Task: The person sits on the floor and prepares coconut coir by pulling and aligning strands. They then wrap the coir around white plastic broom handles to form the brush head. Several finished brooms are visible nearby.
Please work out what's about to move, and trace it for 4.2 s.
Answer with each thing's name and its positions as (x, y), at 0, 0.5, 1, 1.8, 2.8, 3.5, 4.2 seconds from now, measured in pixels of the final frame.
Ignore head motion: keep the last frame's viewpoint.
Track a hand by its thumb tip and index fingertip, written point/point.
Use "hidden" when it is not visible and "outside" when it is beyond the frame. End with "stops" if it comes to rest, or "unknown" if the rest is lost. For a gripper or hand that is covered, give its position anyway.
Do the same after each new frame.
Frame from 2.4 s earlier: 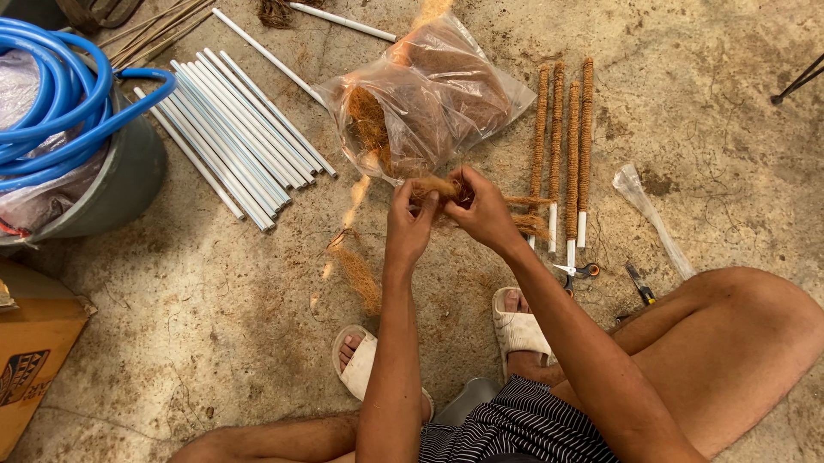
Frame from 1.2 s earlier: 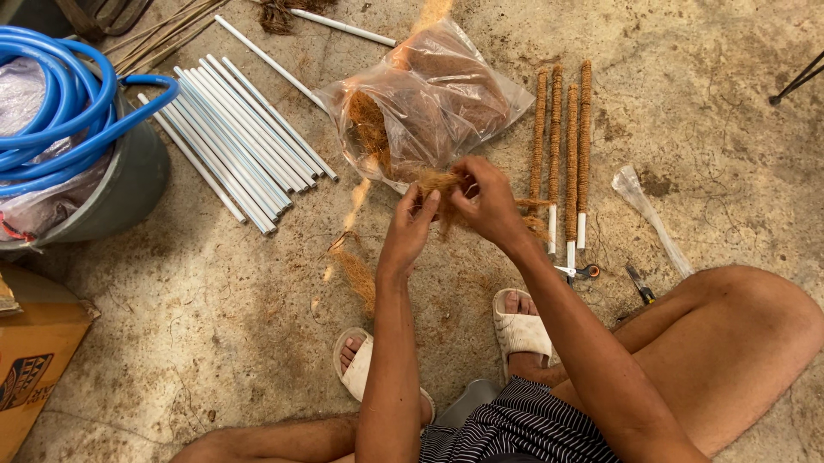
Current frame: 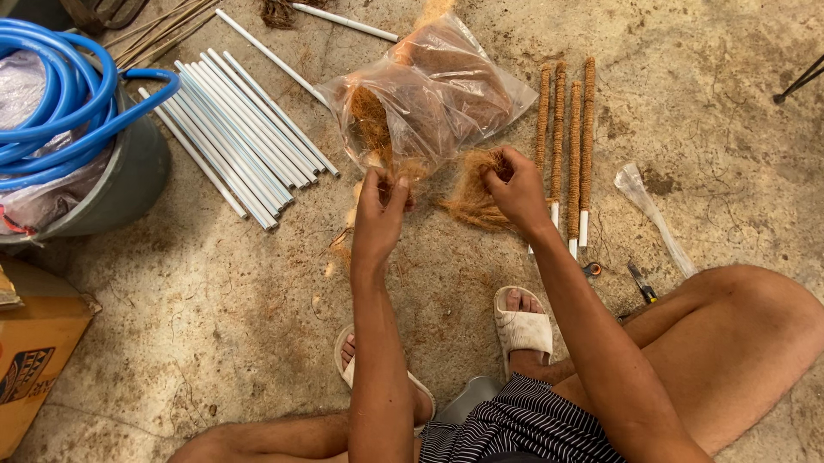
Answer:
thick bundle of brown coir fiber: (474, 170) (459, 182) (466, 187) (439, 188) hidden hidden hidden
left hand: (406, 184)/(407, 187) (460, 198)/(449, 189) (471, 201)/(449, 184) (426, 181)/(428, 175) (401, 198)/(418, 165) (417, 195)/(423, 163) (401, 193)/(424, 161)
right hand: (475, 179)/(472, 172) (469, 178)/(463, 173) (480, 161)/(468, 179) (450, 199)/(453, 197) (447, 160)/(431, 140) (436, 177)/(424, 146) (442, 163)/(463, 128)

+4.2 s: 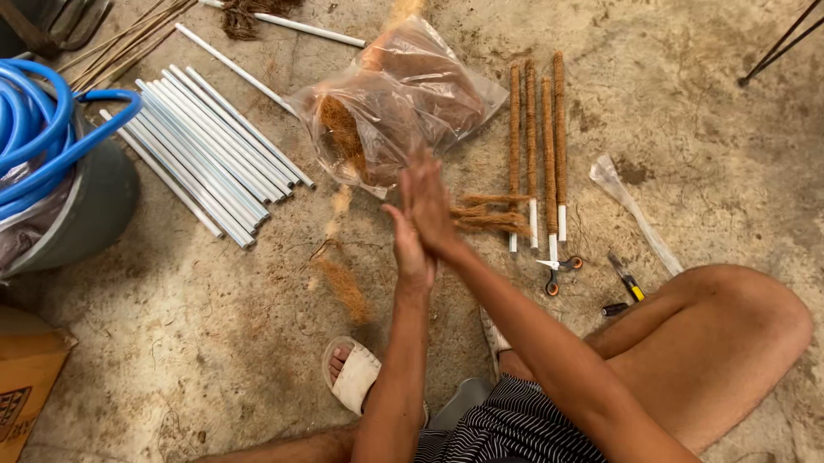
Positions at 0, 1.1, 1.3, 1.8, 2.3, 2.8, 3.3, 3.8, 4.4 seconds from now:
thick bundle of brown coir fiber: hidden hidden (426, 213) (431, 222) (436, 232) (444, 249) (452, 267) (402, 223) (379, 237)
left hand: (376, 210)/(397, 176) (376, 210)/(395, 177) (378, 203)/(417, 186) (382, 211)/(401, 178) (394, 200)/(429, 179) (395, 199)/(404, 171) (414, 203)/(430, 198) (360, 199)/(360, 175) (352, 227)/(387, 188)
right hand: (414, 178)/(435, 142) (388, 207)/(385, 164) (420, 154)/(432, 122) (403, 181)/(401, 143) (436, 148)/(432, 120) (405, 185)/(407, 151) (429, 153)/(444, 122) (412, 239)/(414, 242) (412, 204)/(392, 182)

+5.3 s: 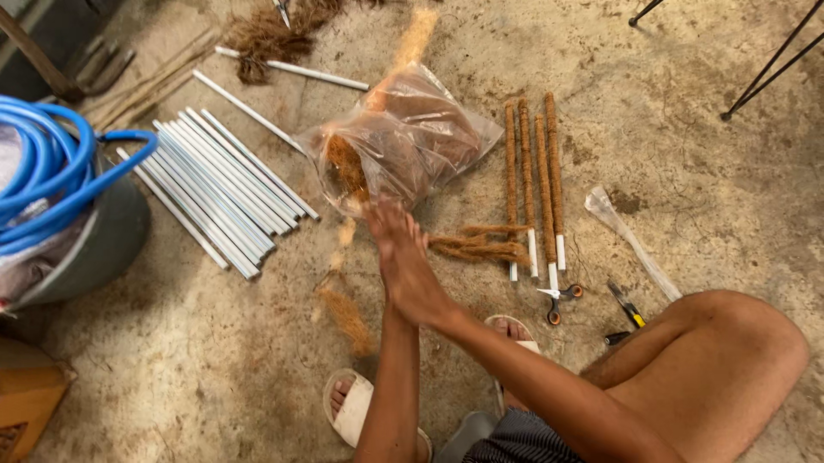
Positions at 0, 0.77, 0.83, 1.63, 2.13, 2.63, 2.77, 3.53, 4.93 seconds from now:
thick bundle of brown coir fiber: hidden hidden hidden (448, 245) (428, 233) (495, 205) stops
left hand: (384, 229)/(390, 200) (385, 229)/(417, 203) (382, 231)/(404, 202) (392, 226)/(433, 206) (390, 226)/(392, 218) (341, 263)/(332, 257) (338, 291)/(311, 290) (347, 271)/(335, 260) (367, 192)/(345, 184)
right hand: (414, 211)/(402, 173) (423, 176)/(428, 152) (408, 193)/(416, 160) (452, 162)/(447, 151) (452, 236)/(453, 247) (505, 206)/(506, 200) (472, 247)/(473, 250) (446, 332)/(446, 325) (484, 291)/(467, 258)

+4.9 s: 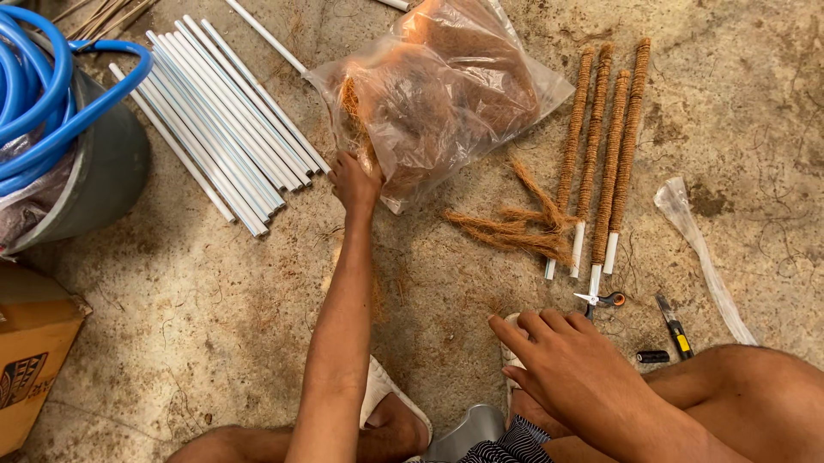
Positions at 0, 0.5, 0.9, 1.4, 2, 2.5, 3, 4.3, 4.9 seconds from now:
wispy tuft of brown coir fiber: (365, 285) (365, 285) (365, 285) (365, 285) (370, 272) (375, 261) (368, 246) (318, 280) (381, 242)
clear plastic bag of coir: (438, 98) (438, 98) (426, 87) (428, 91) (418, 99) (427, 124) stops
thin dark coir strand: hidden hidden hidden hidden hidden hidden hidden (407, 413) (403, 355)
left hand: (381, 168)/(356, 156) (383, 170)/(376, 154) (394, 176)/(384, 164) (398, 168)/(378, 160) (340, 212)/(332, 203) (372, 272)/(373, 274) (344, 255)/(354, 249) (310, 330)/(329, 285) (409, 311)/(388, 258)
right hand: (505, 369)/(490, 316) (446, 265)/(442, 246) (405, 172)/(399, 158) (408, 156)/(420, 152) (389, 205)/(392, 208) (367, 309)/(377, 294) (388, 316)/(393, 325) (396, 325)/(392, 324) (445, 268)/(437, 280)

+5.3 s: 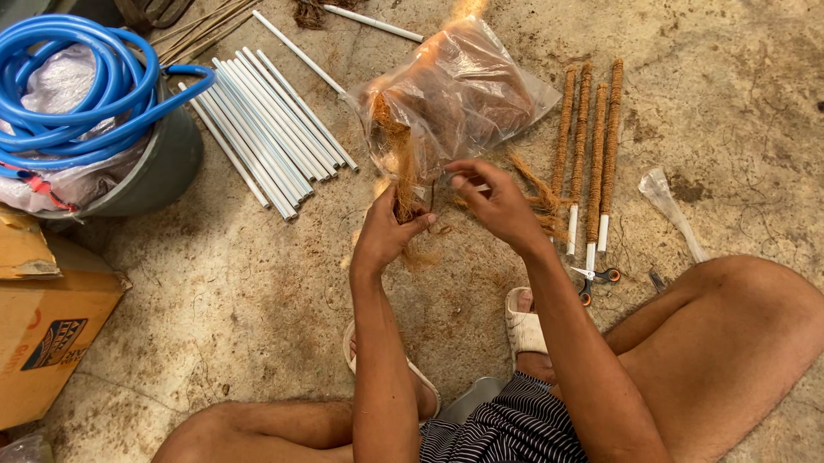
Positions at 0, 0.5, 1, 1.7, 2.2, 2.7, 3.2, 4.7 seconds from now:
wispy tuft of brown coir fiber: (407, 206) (417, 205) (382, 209) (416, 181) (432, 190) (436, 182) (405, 180) (404, 173)
thin dark coir strand: (433, 195) (446, 206) hidden hidden (699, 92) stops
left hand: (437, 220)/(418, 187) (445, 230)/(430, 196) (397, 196)/(399, 199) (390, 194)/(424, 170) (407, 182)/(422, 174) (434, 188)/(436, 170) (381, 192)/(407, 162) (392, 183)/(424, 161)
right hand: (456, 187)/(451, 178) (464, 168)/(464, 171) (662, 98)/(677, 94) (445, 176)/(433, 147) (431, 147)/(451, 121) (458, 137)/(435, 140) (416, 167)/(410, 138) (424, 164)/(419, 139)

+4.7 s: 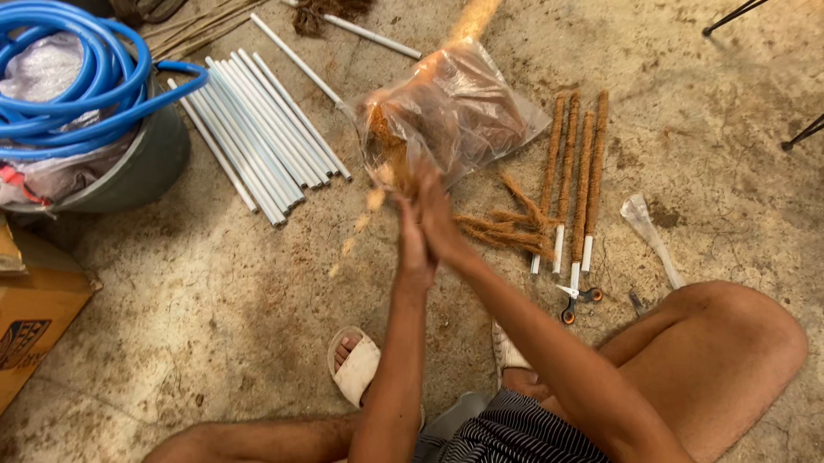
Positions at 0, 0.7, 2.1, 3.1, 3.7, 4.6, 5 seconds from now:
wispy tuft of brown coir fiber: (408, 186) (421, 182) (477, 204) hidden hidden (496, 246) (492, 248)
left hand: (396, 196)/(425, 175) (408, 195)/(435, 173) (454, 192)/(463, 182) (468, 208)/(476, 207) (460, 217)/(472, 217) (414, 199)/(438, 162) (412, 200)/(420, 165)
right hand: (430, 179)/(423, 154) (442, 168)/(440, 141) (479, 150)/(462, 159) (450, 204)/(457, 180) (452, 201)/(483, 209) (432, 209)/(427, 164) (431, 214)/(430, 171)

